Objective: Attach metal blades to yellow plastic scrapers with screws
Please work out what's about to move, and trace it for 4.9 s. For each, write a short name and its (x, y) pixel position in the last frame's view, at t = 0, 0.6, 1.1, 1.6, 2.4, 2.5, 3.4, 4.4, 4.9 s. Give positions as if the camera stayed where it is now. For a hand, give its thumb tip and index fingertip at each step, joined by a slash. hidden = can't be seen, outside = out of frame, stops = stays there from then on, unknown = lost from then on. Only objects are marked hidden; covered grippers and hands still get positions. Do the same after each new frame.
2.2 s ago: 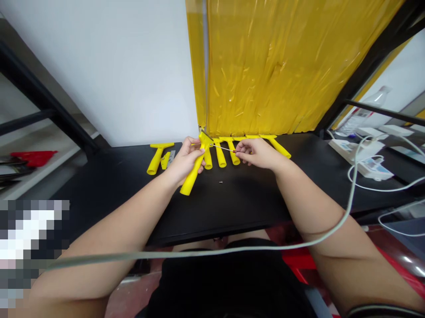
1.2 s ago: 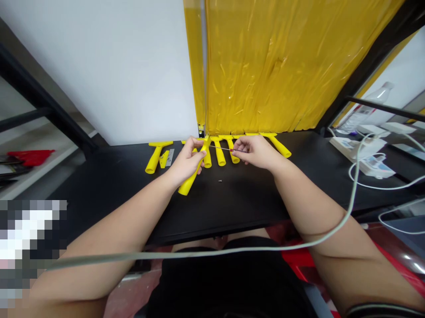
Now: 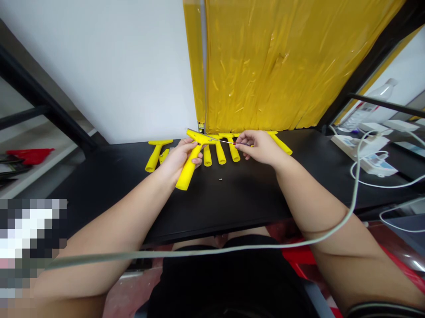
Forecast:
yellow plastic scraper with blade: (193, 159) (191, 160) (191, 160) (194, 161) (202, 167) (202, 167) (196, 161) stops
small screwdriver: (232, 144) (231, 143) (230, 144) (236, 131) (231, 137) (230, 135) (232, 144) (230, 145) (228, 143)
left hand: (200, 145)/(197, 137) (199, 145)/(199, 139) (200, 145)/(202, 139) (203, 147)/(204, 140) (214, 154)/(207, 146) (214, 154)/(208, 146) (203, 147)/(195, 140) (205, 148)/(197, 142) (206, 149)/(196, 140)
right hand: (233, 148)/(238, 146) (233, 148)/(237, 146) (231, 143)/(233, 148) (234, 145)/(236, 141) (222, 152)/(227, 147) (223, 153)/(229, 147) (234, 149)/(237, 148) (228, 149)/(232, 145) (227, 147)/(232, 145)

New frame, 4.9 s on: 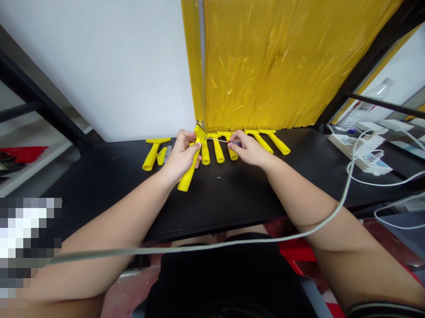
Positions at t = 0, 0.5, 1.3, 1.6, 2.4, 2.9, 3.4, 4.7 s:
small screwdriver: (226, 141) (227, 141) (226, 141) (226, 140) (224, 148) (216, 175) (224, 143) (232, 138)
left hand: (205, 147)/(194, 138) (204, 146)/(194, 139) (202, 144)/(193, 138) (202, 144)/(193, 138) (199, 142)/(190, 135) (199, 145)/(195, 136) (211, 152)/(205, 144) (207, 148)/(202, 142)
right hand: (226, 146)/(231, 144) (229, 138)/(234, 148) (229, 139)/(233, 149) (227, 142)/(232, 145) (229, 154)/(228, 158) (222, 182)/(219, 182) (221, 148)/(221, 147) (231, 142)/(233, 139)

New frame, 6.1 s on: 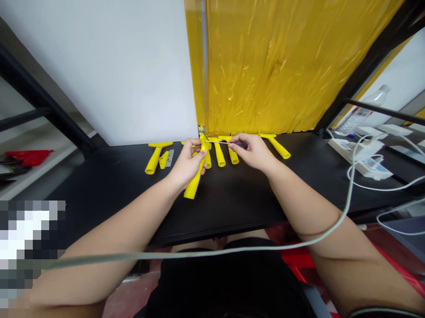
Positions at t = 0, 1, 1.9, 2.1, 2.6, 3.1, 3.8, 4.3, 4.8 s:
yellow plastic scraper with blade: (198, 166) (195, 166) (196, 165) (197, 165) hidden (184, 163) (172, 148) (167, 154) (176, 154)
small screwdriver: (226, 143) (226, 145) (224, 143) (224, 143) (223, 143) (224, 142) (223, 144) (201, 172) (200, 173)
left hand: (206, 151)/(201, 146) (204, 150)/(200, 145) (206, 151)/(198, 145) (205, 151)/(197, 146) (207, 148)/(198, 144) (201, 146)/(198, 141) (179, 140)/(174, 129) (175, 147)/(171, 137) (181, 148)/(181, 141)
right hand: (229, 145)/(229, 146) (229, 140)/(233, 154) (225, 146)/(229, 148) (227, 143)/(231, 150) (223, 143)/(236, 154) (225, 141)/(237, 152) (227, 148)/(224, 153) (202, 172)/(191, 168) (203, 172)/(193, 166)

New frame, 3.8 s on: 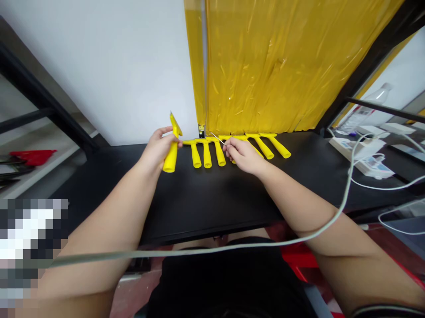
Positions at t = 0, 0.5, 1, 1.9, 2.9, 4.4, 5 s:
yellow plastic scraper with blade: (173, 148) (170, 153) (178, 153) (186, 154) (181, 152) stops
small screwdriver: (223, 143) (201, 171) (201, 172) (202, 171) (204, 171) (223, 151) (241, 134)
yellow plastic scraper without blade: (155, 157) (155, 157) (155, 157) (155, 157) (155, 157) (211, 151) (235, 138)
left hand: (180, 140)/(175, 129) (176, 147)/(171, 137) (181, 147)/(182, 141) (194, 151)/(199, 145) (192, 152)/(196, 146) (214, 153)/(200, 143) unknown
right hand: (227, 148)/(224, 153) (202, 171)/(192, 167) (204, 171)/(193, 166) (207, 170)/(194, 166) (208, 171)/(200, 165) (209, 164)/(214, 152) (237, 149)/(234, 144)

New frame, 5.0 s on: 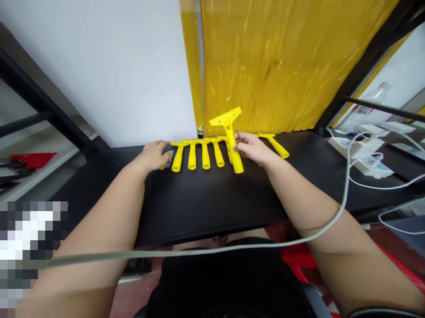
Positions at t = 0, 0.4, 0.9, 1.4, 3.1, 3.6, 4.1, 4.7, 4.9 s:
small screwdriver: (238, 135) (240, 134) hidden hidden (250, 162) stops
yellow plastic scraper without blade: (231, 140) (236, 139) (241, 137) (241, 148) (192, 154) stops
right hand: (235, 150)/(231, 145) (236, 147)/(234, 143) (240, 147)/(237, 142) (243, 158)/(237, 155) unknown

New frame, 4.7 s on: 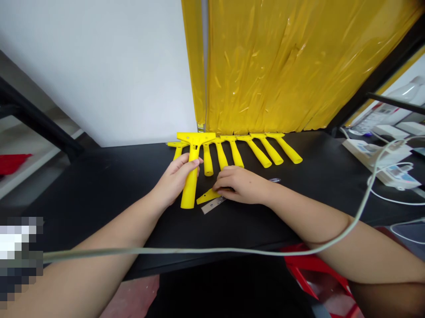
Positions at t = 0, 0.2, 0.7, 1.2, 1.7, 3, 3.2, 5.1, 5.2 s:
yellow plastic scraper without blade: (193, 167) (193, 167) (193, 168) (193, 168) (196, 173) (196, 185) (196, 183) (194, 176) (195, 176)
flat metal blade: (213, 204) (213, 204) (213, 204) (213, 206) (215, 201) (217, 200) (218, 199) (224, 186) (225, 186)
left hand: (200, 160)/(201, 163) (202, 161)/(202, 165) (203, 162)/(201, 166) (204, 163)/(199, 169) (205, 174)/(200, 180) (207, 188)/(204, 189) (206, 187)/(204, 187) (213, 185)/(205, 176) (213, 186)/(205, 177)
right hand: (218, 192)/(214, 195) (218, 190)/(216, 194) (226, 190)/(224, 191) (225, 200)/(217, 200) (230, 198)/(222, 197) (237, 198)/(234, 199) (238, 198)/(234, 199) unknown

